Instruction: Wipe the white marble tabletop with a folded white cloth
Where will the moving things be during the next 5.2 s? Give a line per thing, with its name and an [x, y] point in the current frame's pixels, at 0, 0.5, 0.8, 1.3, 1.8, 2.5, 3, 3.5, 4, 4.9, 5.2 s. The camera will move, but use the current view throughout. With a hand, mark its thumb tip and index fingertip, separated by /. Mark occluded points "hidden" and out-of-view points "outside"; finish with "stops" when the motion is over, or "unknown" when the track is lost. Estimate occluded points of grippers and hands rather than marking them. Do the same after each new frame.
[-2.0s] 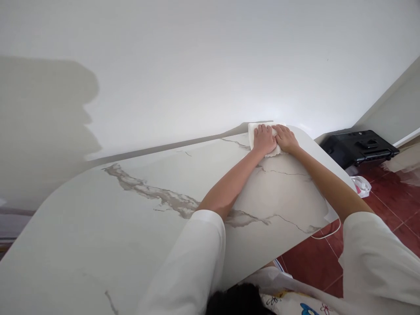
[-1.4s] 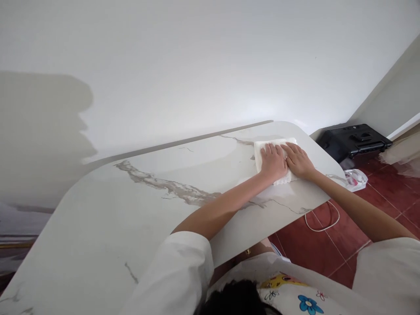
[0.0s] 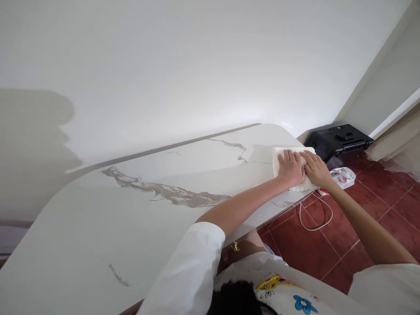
folded white cloth: [295, 168] [275, 150] [269, 141] [260, 132] [260, 135] [274, 164] [279, 181] [263, 171] [248, 153] [238, 140] [240, 146]
left hand: [302, 166]/[295, 153] [283, 147]/[276, 137] [275, 137]/[269, 129] [266, 128]/[261, 122] [268, 132]/[262, 125] [282, 163]/[273, 150] [288, 179]/[278, 163] [270, 169]/[262, 155] [254, 149]/[247, 139] [243, 137]/[238, 128] [244, 144]/[239, 135]
right hand: [305, 163]/[299, 153] [286, 144]/[279, 137] [278, 135]/[273, 129] [270, 127]/[263, 122] [271, 131]/[266, 125] [284, 158]/[277, 149] [290, 174]/[282, 163] [273, 164]/[266, 154] [258, 146]/[252, 139] [248, 134]/[243, 128] [249, 141]/[244, 133]

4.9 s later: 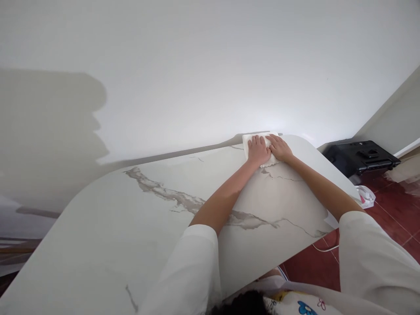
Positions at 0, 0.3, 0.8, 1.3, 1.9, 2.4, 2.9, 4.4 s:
folded white cloth: [260, 150] [262, 157] [270, 176] [276, 205] [267, 206] [250, 172] [240, 153] [240, 214]
left hand: [267, 147]/[261, 138] [268, 155]/[262, 145] [275, 174]/[268, 160] [283, 205]/[274, 184] [274, 206]/[266, 185] [256, 171]/[250, 158] [247, 151]/[244, 143] [246, 214]/[238, 193]
right hand: [271, 145]/[266, 137] [272, 152]/[267, 143] [279, 169]/[273, 159] [287, 199]/[279, 182] [277, 198]/[270, 183] [259, 166]/[253, 156] [252, 148]/[246, 139] [251, 207]/[244, 189]

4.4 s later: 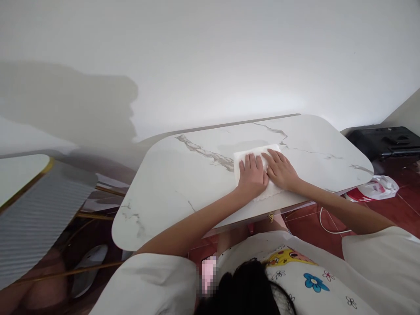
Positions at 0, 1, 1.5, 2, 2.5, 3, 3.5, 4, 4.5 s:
folded white cloth: [259, 172] [241, 159] [234, 138] [232, 133] [234, 149] [234, 187] [230, 208] [217, 186] [212, 157]
left hand: [264, 172]/[258, 157] [244, 158]/[240, 146] [237, 137]/[236, 128] [235, 131]/[234, 123] [235, 149]/[233, 137] [236, 183]/[231, 167] [233, 206]/[228, 186] [219, 185]/[214, 169] [213, 156]/[210, 144]
right hand: [268, 167]/[263, 154] [249, 153]/[243, 143] [242, 133]/[238, 125] [239, 128]/[236, 120] [240, 144]/[236, 134] [241, 178]/[236, 163] [238, 201]/[232, 183] [224, 180]/[218, 166] [217, 152]/[213, 141]

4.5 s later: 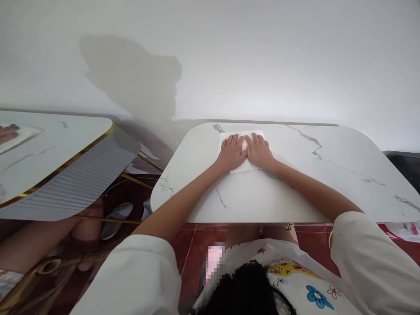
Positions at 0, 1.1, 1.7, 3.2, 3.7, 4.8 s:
folded white cloth: [242, 151] [239, 133] [233, 162] [209, 151] [206, 136] [180, 170]
left hand: [243, 151]/[243, 138] [240, 133]/[241, 123] [234, 162]/[232, 148] [208, 151]/[208, 138] [205, 134]/[206, 125] [182, 169]/[179, 154]
right hand: [248, 148]/[246, 136] [246, 130]/[244, 121] [240, 157]/[237, 145] [214, 146]/[210, 136] [210, 131]/[207, 123] [188, 162]/[184, 150]

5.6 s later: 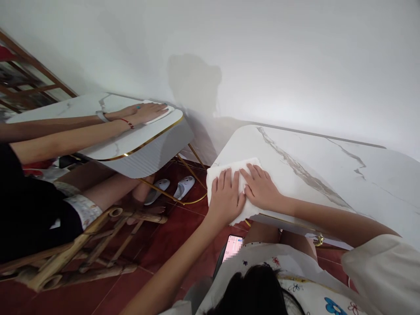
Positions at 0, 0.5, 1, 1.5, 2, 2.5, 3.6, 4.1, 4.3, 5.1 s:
folded white cloth: [235, 188] [237, 166] [247, 141] [250, 133] [250, 140] [249, 163] [261, 179] [268, 148] [269, 141] [271, 138]
left hand: [241, 191]/[237, 172] [241, 166]/[240, 152] [248, 141]/[248, 131] [251, 131]/[251, 124] [252, 140]/[252, 130] [252, 163]/[251, 149] [264, 181]/[264, 163] [271, 148]/[270, 136] [272, 140]/[271, 131] [274, 138]/[274, 128]
right hand: [245, 185]/[239, 170] [245, 162]/[242, 150] [252, 138]/[249, 130] [256, 130]/[252, 123] [257, 137]/[255, 129] [257, 159]/[254, 148] [269, 177]/[267, 162] [276, 144]/[273, 136] [276, 137]/[273, 130] [279, 135]/[277, 127]

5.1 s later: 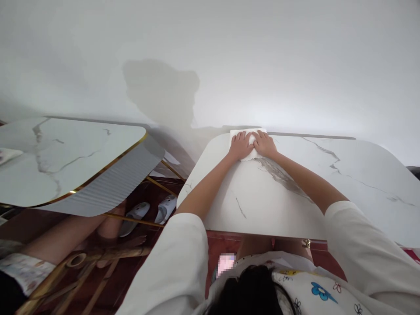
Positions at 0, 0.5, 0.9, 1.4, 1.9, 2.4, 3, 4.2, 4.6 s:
folded white cloth: [249, 144] [248, 163] [246, 179] [259, 200] [268, 176] [268, 149] [268, 143] [285, 201] [291, 195]
left hand: [251, 144]/[250, 134] [250, 164]/[249, 150] [249, 181]/[248, 165] [260, 202]/[260, 182] [270, 178]/[270, 162] [270, 149]/[270, 138] [270, 144]/[270, 134] [290, 205]/[288, 184] [296, 199]/[294, 178]
right hand: [255, 140]/[253, 132] [256, 159]/[252, 149] [254, 176]/[251, 163] [266, 198]/[263, 180] [275, 174]/[273, 160] [274, 147]/[272, 137] [275, 141]/[273, 133] [295, 200]/[291, 182] [300, 193]/[296, 177]

